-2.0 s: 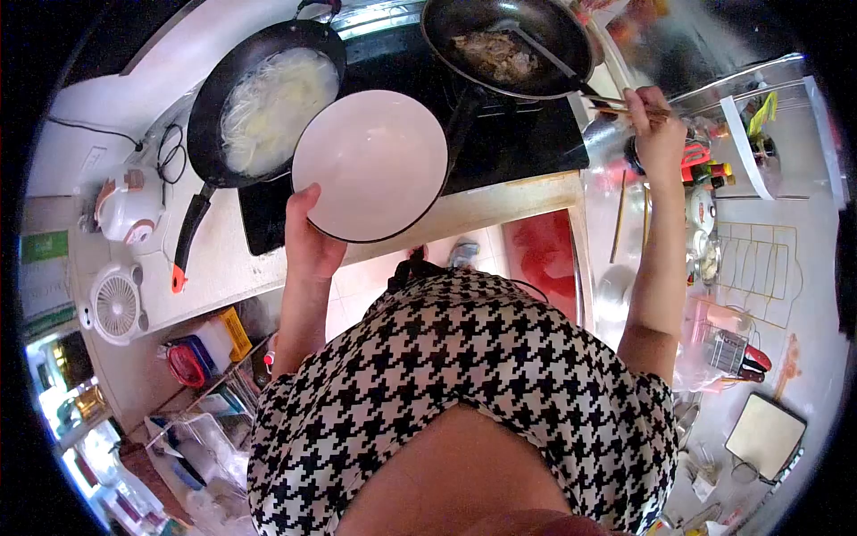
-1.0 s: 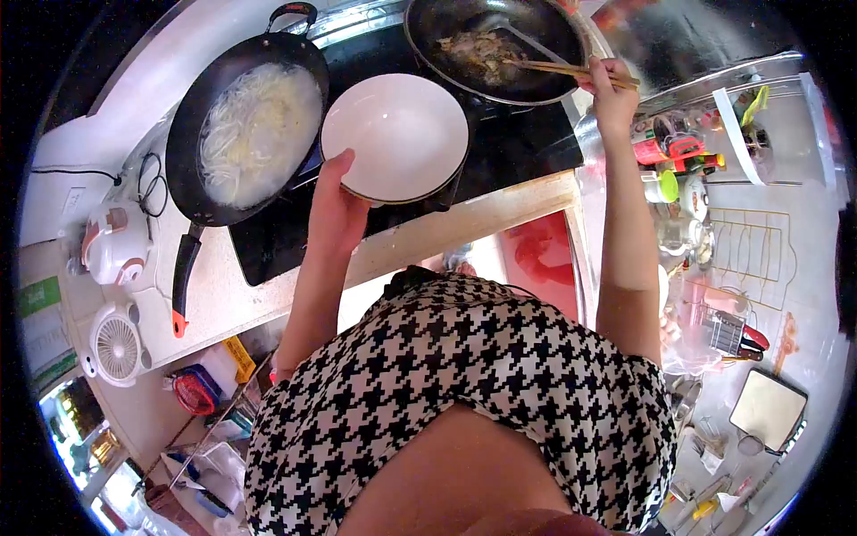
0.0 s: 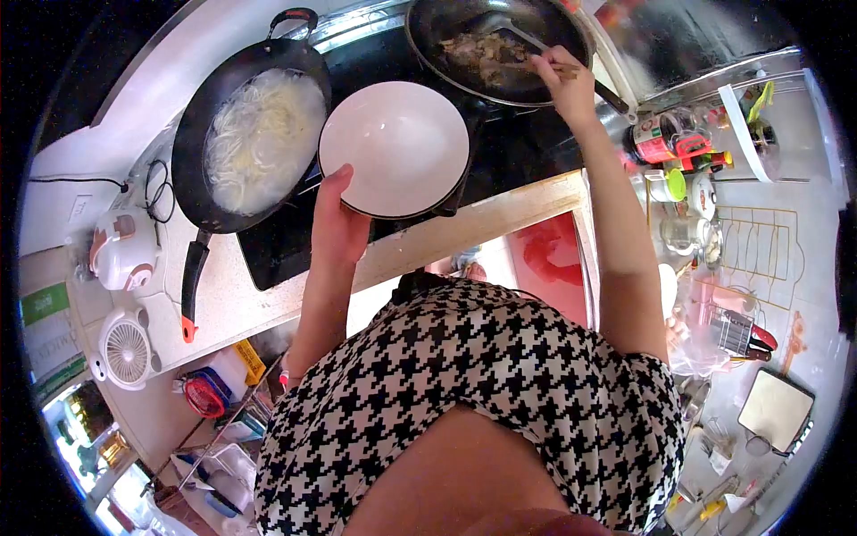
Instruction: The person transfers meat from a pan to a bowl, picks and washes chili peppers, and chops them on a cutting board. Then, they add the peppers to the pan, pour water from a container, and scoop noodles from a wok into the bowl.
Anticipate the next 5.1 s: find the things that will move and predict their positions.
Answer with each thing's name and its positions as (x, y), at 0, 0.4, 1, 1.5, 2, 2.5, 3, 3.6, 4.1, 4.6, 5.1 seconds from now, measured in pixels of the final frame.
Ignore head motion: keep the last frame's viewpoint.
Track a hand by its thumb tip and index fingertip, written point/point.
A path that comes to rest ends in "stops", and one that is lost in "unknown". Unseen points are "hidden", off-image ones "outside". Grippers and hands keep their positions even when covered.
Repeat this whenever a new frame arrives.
yellow bowl with white inside and dark rim: (394, 149) (385, 149) (382, 148) (385, 159) (406, 159) (406, 160) (401, 153) (400, 155) (402, 168) (407, 163) (411, 161)
pair of long wooden chopsticks: (533, 67) (528, 69) (528, 76) (522, 80) (521, 44) (541, 60) (543, 62) (537, 62) (540, 56) (560, 44) (562, 43)
left hand: (342, 167)/(355, 145) (331, 168)/(347, 147) (331, 166)/(344, 143) (331, 180)/(344, 157) (346, 184)/(362, 156) (345, 185)/(365, 156) (342, 177)/(361, 150) (340, 182)/(360, 154) (342, 192)/(359, 163) (344, 193)/(363, 161) (346, 187)/(366, 155)
right hand: (535, 60)/(546, 63) (533, 63)/(543, 65) (526, 68)/(534, 69) (518, 76)/(526, 77) (527, 43)/(535, 43) (562, 57)/(569, 59) (555, 58)/(563, 60) (551, 52)/(563, 57) (565, 43)/(571, 48) (586, 31)/(587, 40) (573, 37)/(582, 44)

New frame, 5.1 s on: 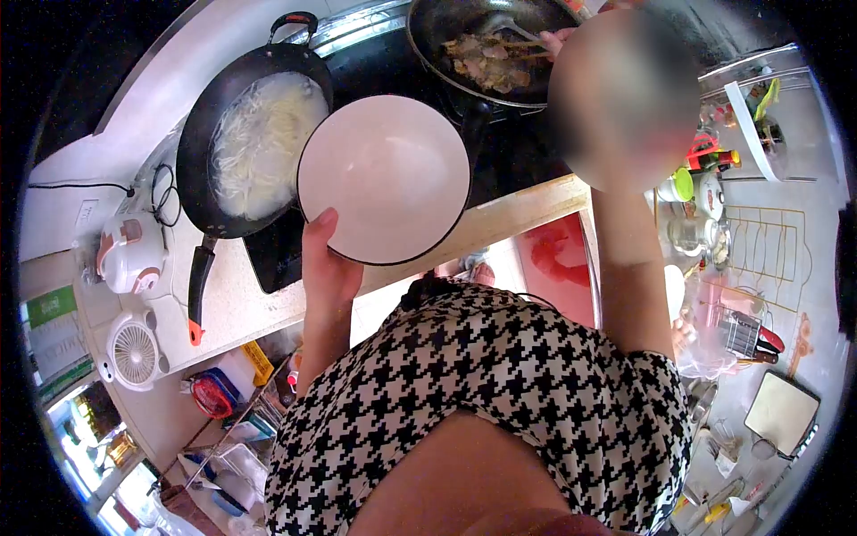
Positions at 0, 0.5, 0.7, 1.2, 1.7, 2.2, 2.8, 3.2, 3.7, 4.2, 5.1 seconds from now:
yellow bowl with white inside and dark rim: (383, 180) (381, 180) (379, 181) (369, 189) (371, 192) (376, 194) (365, 160) (357, 120) (417, 116) (442, 119) (405, 130)
pair of long wooden chopsticks: (536, 44) (543, 47) (538, 52) (518, 63) (524, 65) (512, 67) (520, 57) (467, 22) (535, 29) (563, 41) (542, 32)
left hand: (322, 211)/(342, 177) (320, 214)/(336, 179) (316, 216)/(335, 180) (311, 221)/(329, 187) (315, 226)/(332, 187) (316, 226)/(330, 189) (310, 193)/(317, 162) (320, 136)/(299, 124) (367, 132)/(350, 114) (384, 139)/(364, 112) (343, 156)/(331, 133)
right hand: (546, 36)/(556, 42) (567, 31)/(567, 40) (569, 39)/(574, 48) (526, 52)/(537, 53) (553, 56)/(563, 62) (522, 53)/(534, 56) (539, 45)/(544, 47) (582, 15)/(577, 21) (542, 15)/(549, 19) (592, 26)/(594, 29) (557, 37)/(559, 35)

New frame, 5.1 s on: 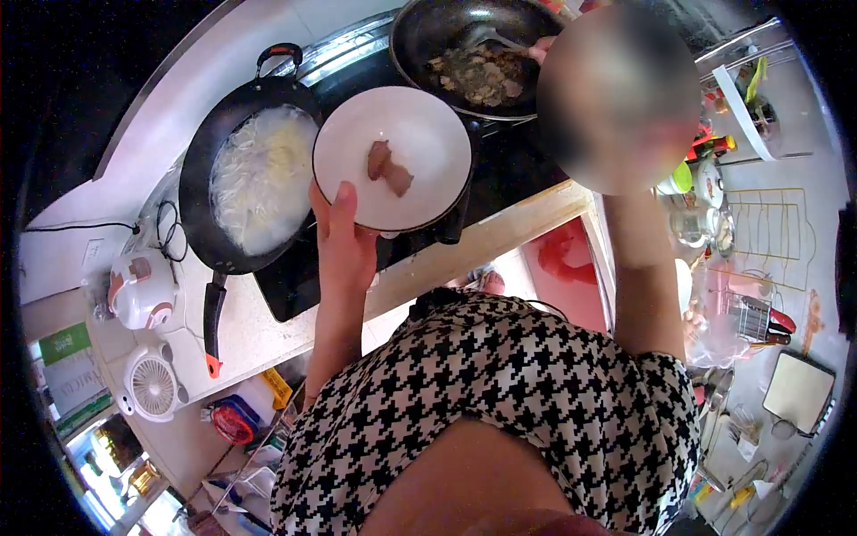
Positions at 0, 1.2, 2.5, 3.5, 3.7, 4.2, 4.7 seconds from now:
yellow bowl with white inside and dark rim: (392, 158) (387, 185) (325, 159) (338, 171) (338, 173) (356, 163) (356, 158)
pair of long wooden chopsticks: (522, 50) (518, 79) (404, 118) (512, 86) (486, 89) (483, 71) (470, 71)
slice of cooked meat: hidden hidden (332, 135) (376, 154) stops
left hand: (337, 186)/(328, 163) (326, 217)/(337, 188) (290, 182)/(297, 169) (300, 193)/(305, 173) (302, 195)/(307, 177) (317, 186)/(319, 168) (317, 183)/(318, 163)
right hand: (536, 54)/(539, 51) (531, 68)/(536, 69) (463, 86)/(466, 88) (512, 77)/(516, 77) (485, 78)/(494, 79) (487, 52)/(502, 53) (464, 69)/(475, 65)

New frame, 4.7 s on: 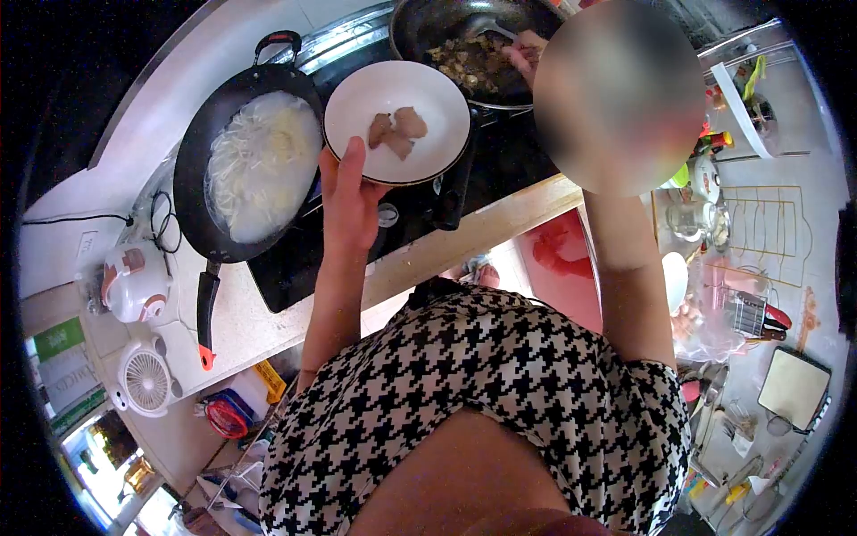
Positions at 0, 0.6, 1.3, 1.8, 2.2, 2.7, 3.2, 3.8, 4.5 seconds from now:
yellow bowl with white inside and dark rim: (396, 122) (391, 125) (391, 130) (413, 135) (396, 129) (386, 128) (406, 127) (462, 118) (443, 140)
pair of long wooden chopsticks: (514, 54) (518, 63) (531, 52) (545, 70) (536, 58) (556, 57) (538, 33) hidden hidden
left hand: (353, 142)/(351, 124) (349, 145)/(345, 125) (355, 141)/(355, 132) (359, 151)/(358, 132) (349, 146)/(351, 128) (346, 147)/(348, 130) (361, 146)/(358, 126) (399, 143)/(388, 120) (389, 156)/(383, 139)
right hand: (509, 51)/(519, 48) (520, 55)/(530, 54) (556, 37)/(555, 38) (541, 61)/(550, 64) (531, 51)/(540, 56) (582, 46)/(580, 48) (549, 20)/(551, 26) (567, 33)/(573, 36) (523, 38)/(531, 41)

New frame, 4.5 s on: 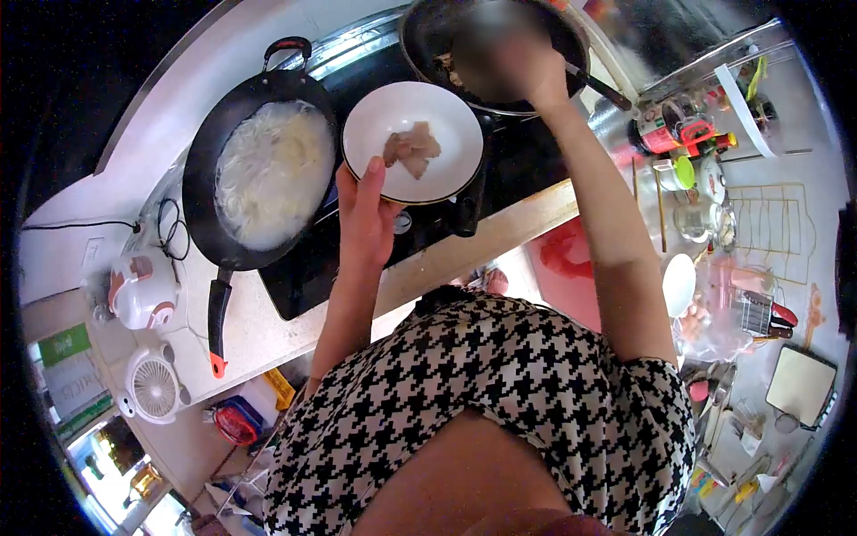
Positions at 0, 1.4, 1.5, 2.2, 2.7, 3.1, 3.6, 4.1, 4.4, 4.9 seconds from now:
yellow bowl with white inside and dark rim: (412, 142) (550, 176) (576, 190) (455, 186) (664, 254) stops
pair of long wooden chopsticks: hidden (595, 160) (601, 168) (497, 185) (497, 174) (656, 246) stops
plain white bowl: (679, 285) (679, 285) (679, 285) (679, 285) (679, 285) (404, 136) (486, 153) (511, 164) (523, 158) (523, 158)
bunch of red and green chili peppers: hidden hidden hidden hidden hidden hidden (601, 60) (637, 60) (649, 63) (661, 71)
left hand: (374, 162)/(370, 147) (523, 195)/(509, 154) (551, 204)/(541, 166) (433, 197)/(430, 181) (426, 162)/(431, 176) (405, 172)/(402, 160) (443, 194)/(434, 178) (461, 193)/(450, 175) (475, 195)/(463, 173) (475, 185)/(465, 162)
right hand: (501, 45)/(510, 47) (684, 159)/(662, 160) (691, 167)/(670, 163) (487, 222)/(479, 209) (499, 217)/(480, 192) (496, 81)/(491, 66) (583, 88)/(592, 89) (627, 69)/(640, 52) (646, 72)/(655, 64) (673, 71)/(673, 71)

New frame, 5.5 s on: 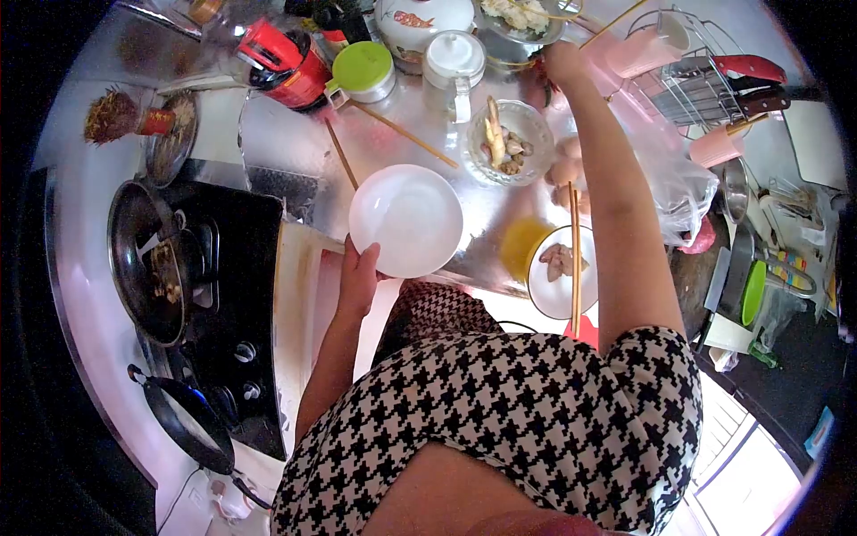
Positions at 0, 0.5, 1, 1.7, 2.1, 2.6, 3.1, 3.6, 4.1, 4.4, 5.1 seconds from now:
bunch of red and green chili peppers: (540, 64) (521, 72) (548, 80) (530, 61) (533, 67) (530, 70) (422, 93) (713, 33) (747, 194) (744, 235) (752, 247)
left hand: (374, 245)/(366, 226) (358, 245)/(349, 226) (356, 243)/(347, 225) (375, 245)/(363, 221) (368, 245)/(358, 224) (373, 241)/(363, 220) (332, 296)/(341, 290) (389, 305)/(390, 304) (696, 185)/(700, 193) (734, 219)/(738, 222) (745, 248)/(744, 252)
right hand: (548, 54)/(549, 54) (519, 79)/(533, 74) (553, 65)/(537, 65) (527, 58)/(539, 62) (532, 71)/(542, 60) (527, 75)/(542, 78) (421, 85)/(426, 97) (698, 24)/(704, 35) (756, 186)/(751, 177) (752, 224)/(747, 217) (752, 247)/(748, 245)

